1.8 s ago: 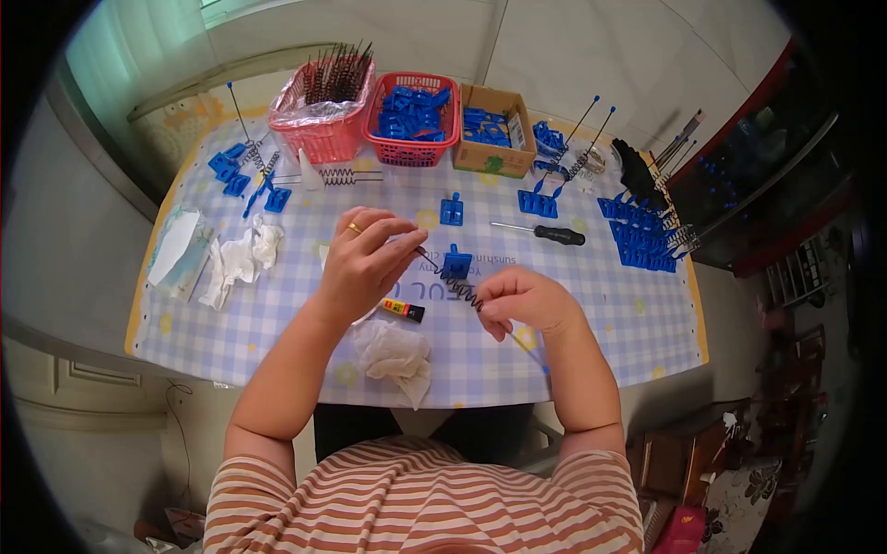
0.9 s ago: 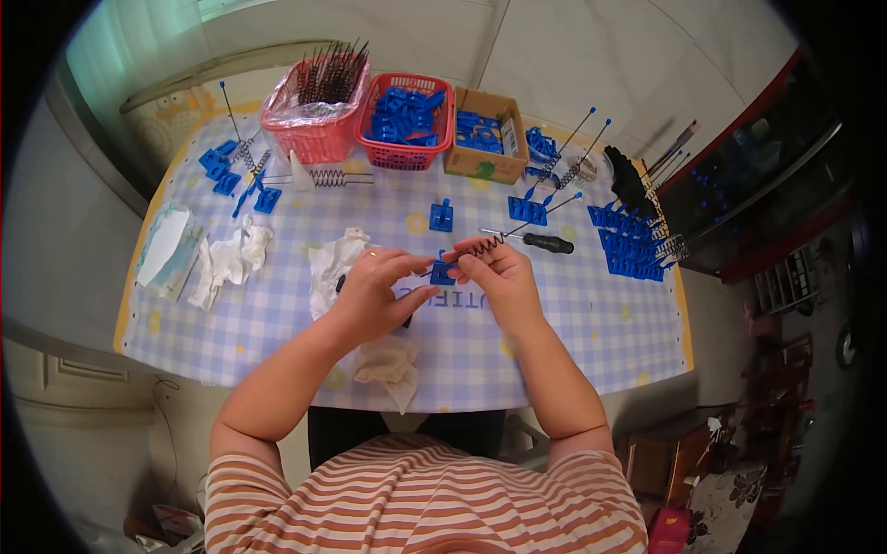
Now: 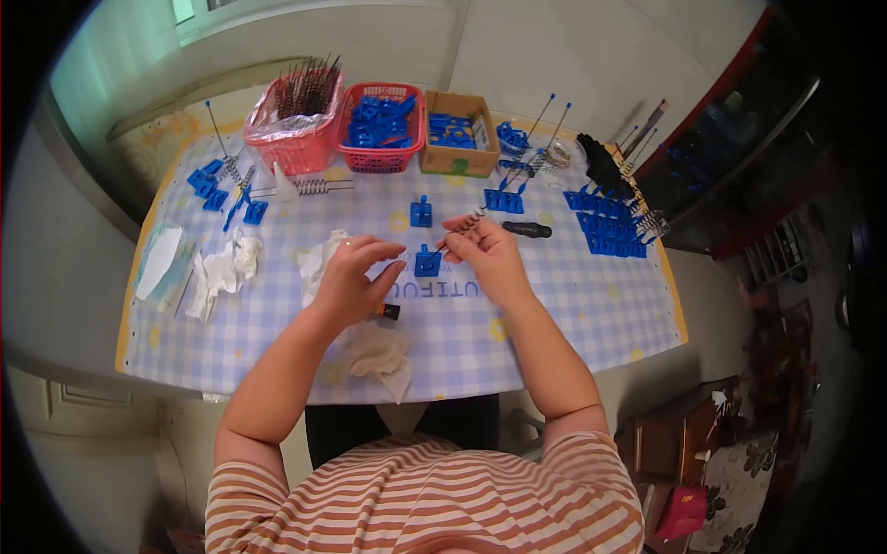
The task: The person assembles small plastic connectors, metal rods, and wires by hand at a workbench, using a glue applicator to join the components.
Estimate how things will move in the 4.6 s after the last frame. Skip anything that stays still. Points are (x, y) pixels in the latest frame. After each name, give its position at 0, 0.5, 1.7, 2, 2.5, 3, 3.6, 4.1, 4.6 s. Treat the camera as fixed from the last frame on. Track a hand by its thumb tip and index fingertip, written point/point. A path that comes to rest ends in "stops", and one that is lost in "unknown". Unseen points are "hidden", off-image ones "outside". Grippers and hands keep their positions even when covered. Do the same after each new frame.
black coiled wire rod with blue tip: (470, 222) (454, 233) (440, 250) (429, 288) (422, 309) (423, 309) (420, 311) (421, 315) (428, 331)
left hand: (400, 266)/(401, 253) (400, 267)/(401, 253) (393, 260)/(395, 246) (371, 230)/(379, 219) (359, 222)/(376, 223) (362, 221)/(374, 223) (363, 224)/(369, 222) (359, 223)/(366, 225) (372, 232)/(379, 234)
right hand: (450, 235)/(443, 227) (435, 251)/(433, 242) (431, 273)/(420, 261) (430, 314)/(416, 306) (433, 335)/(421, 329) (431, 333)/(418, 328) (427, 335)/(413, 329) (412, 305)/(400, 294) (406, 295)/(408, 302)

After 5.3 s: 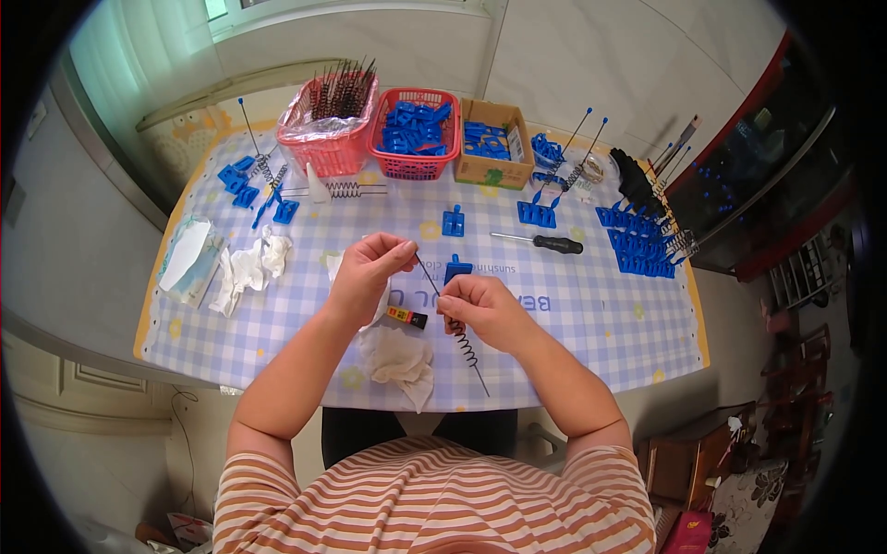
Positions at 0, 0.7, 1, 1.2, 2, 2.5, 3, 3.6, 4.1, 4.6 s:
black coiled wire rod with blue tip: (464, 345) (459, 347) (452, 343) (458, 340) (467, 321) (465, 307) (487, 272) (480, 256) (480, 243) (484, 246)
left hand: (409, 244)/(411, 247) (407, 248)/(407, 249) (402, 243)/(406, 246) (391, 229)/(407, 236) (419, 254)/(421, 253) (425, 263)/(433, 259) (456, 313)/(454, 304) (449, 304)/(451, 304) (447, 297)/(449, 296) (446, 296)/(447, 288)
right hand: (439, 300)/(440, 311) (435, 303)/(435, 313) (432, 300)/(431, 310) (440, 294)/(437, 302) (468, 268)/(458, 280) (478, 258)/(470, 264) (516, 235)/(507, 237) (488, 248)/(482, 236) (459, 277)/(459, 270) (468, 267)/(467, 263)

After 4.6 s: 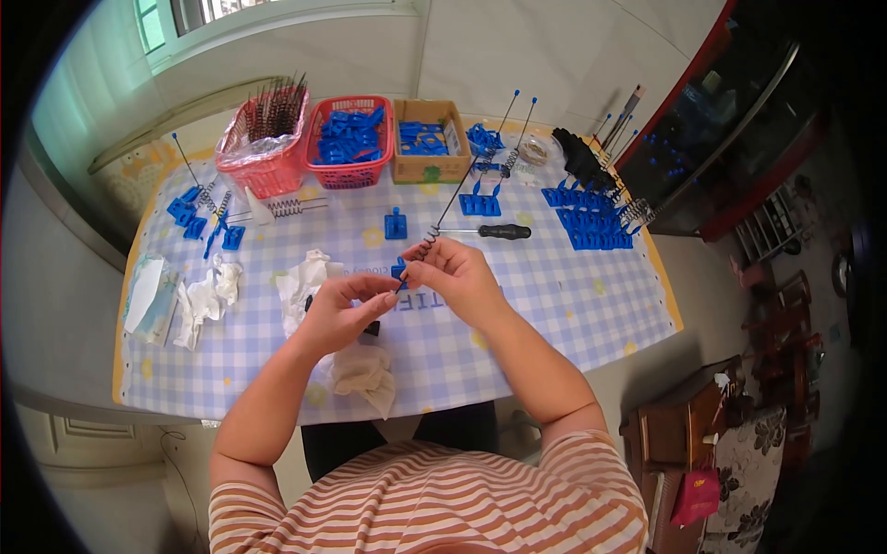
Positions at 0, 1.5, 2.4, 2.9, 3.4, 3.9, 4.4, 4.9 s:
black coiled wire rod with blue tip: (425, 244) (488, 263) (492, 273) (490, 274) (501, 261) (492, 271) (449, 270) (457, 263)
left hand: (394, 299)/(395, 291) (425, 143)/(422, 140) (488, 150)/(492, 147) (490, 143)/(488, 141) (429, 122)/(416, 121) (404, 307)/(401, 304) (404, 293)/(399, 294) (418, 290)/(416, 277)
right hand: (411, 268)/(411, 264) (468, 276)/(465, 266) (472, 289)/(470, 274) (471, 288)/(469, 275) (477, 273)/(476, 262) (476, 291)/(468, 281) (436, 293)/(427, 285) (446, 280)/(432, 276)

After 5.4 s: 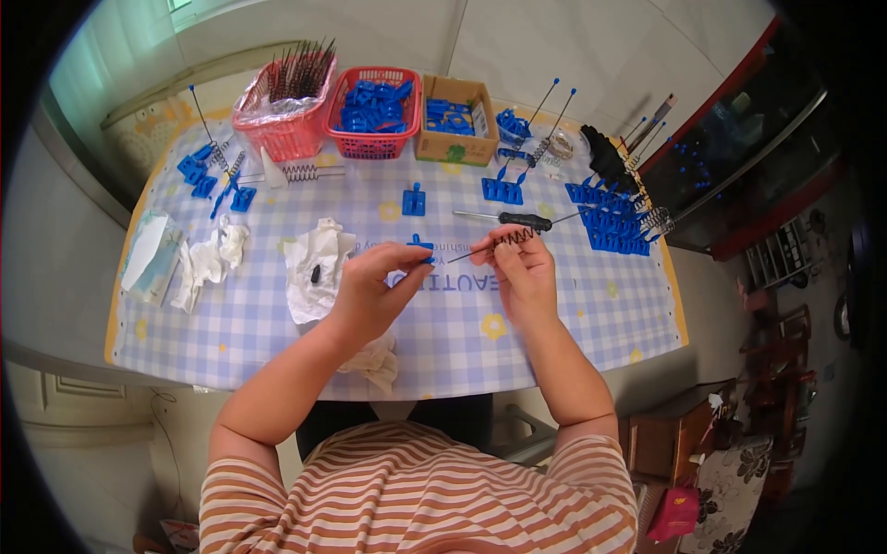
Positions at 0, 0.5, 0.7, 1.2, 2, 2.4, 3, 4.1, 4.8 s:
black coiled wire rod with blue tip: (514, 237) (513, 239) (514, 242) (493, 252) (489, 264) (479, 292) (479, 284) (469, 274) (469, 274)
small blue plastic connector: (428, 262) (430, 268) (430, 266) (436, 270) (443, 274) (447, 298) (440, 286) hidden hidden
left hand: (423, 271)/(426, 254) (431, 276)/(430, 261) (430, 277)/(429, 262) (429, 281)/(432, 264) (431, 283)/(431, 274) (438, 305)/(436, 299) (387, 240)/(367, 258) (413, 260)/(413, 229) (418, 276)/(413, 208)
right hand: (496, 249)/(487, 236) (488, 253)/(483, 237) (487, 255)/(482, 239) (468, 267)/(464, 250) (491, 313)/(488, 312) (477, 304)/(472, 285) (459, 288)/(459, 272) (427, 270)/(426, 259) (426, 270)/(432, 248)

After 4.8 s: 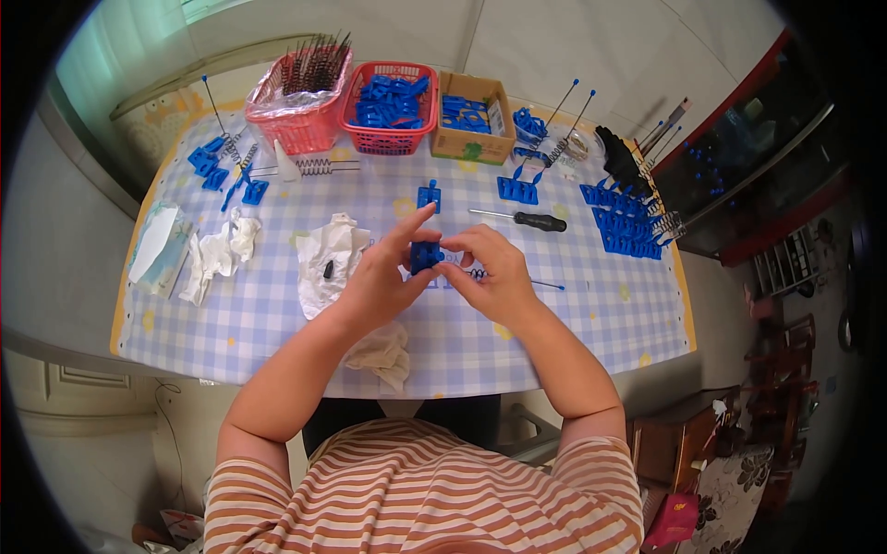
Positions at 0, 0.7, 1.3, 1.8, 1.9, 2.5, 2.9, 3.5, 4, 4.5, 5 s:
blue square plastic clip base: (425, 256) (426, 255) (408, 255) (402, 254) (403, 253) (408, 255) stops
left hand: (434, 274)/(430, 205) (434, 272)/(432, 212) (415, 266)/(420, 214) (411, 264)/(416, 216) (413, 261)/(416, 213) (417, 256)/(406, 256) (417, 254)/(402, 270) (402, 240)/(394, 233) (408, 242)/(396, 259) (399, 237)/(390, 214) (398, 234)/(394, 201)
right hand: (442, 268)/(449, 246) (444, 268)/(445, 249) (448, 261)/(453, 249) (446, 264)/(449, 252) (445, 266)/(447, 254) (438, 277)/(444, 274) (438, 276)/(444, 272) (443, 271)/(448, 268) (443, 270)/(448, 267) (445, 267)/(449, 264) (534, 225)/(538, 219)

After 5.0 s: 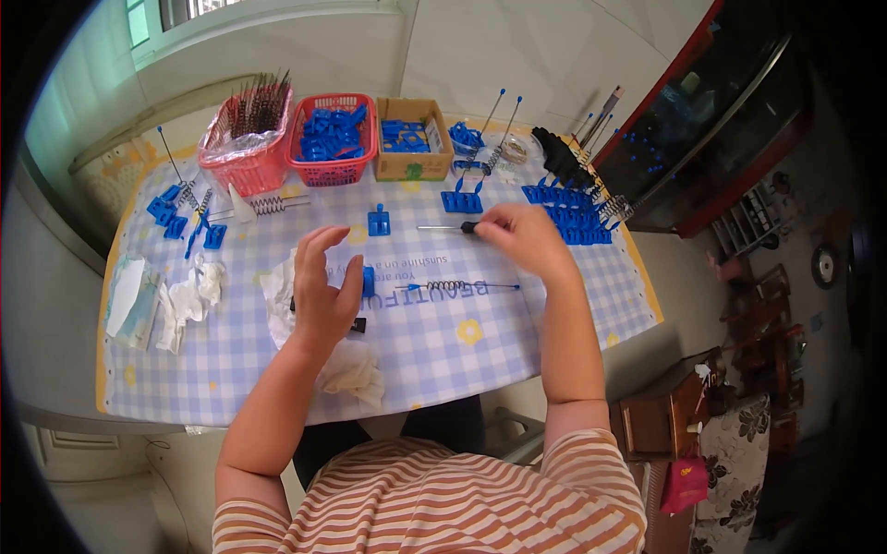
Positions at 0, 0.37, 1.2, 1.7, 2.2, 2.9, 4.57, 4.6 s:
assembled coiled rod on blue clip base: (493, 158) (495, 159) (487, 190) (422, 208) (457, 213) (463, 218) stops
left hand: (353, 260)/(344, 230) (353, 259)/(345, 229) (399, 283)/(390, 244) (419, 282)/(424, 263) (412, 277)/(414, 269) stops
right hand: (480, 232)/(483, 226) (478, 195)/(485, 184) (448, 254)/(465, 256) (431, 263)/(426, 254) (428, 260)/(421, 254) (426, 263)/(420, 257) (436, 260)/(430, 246) (443, 254)/(439, 243)

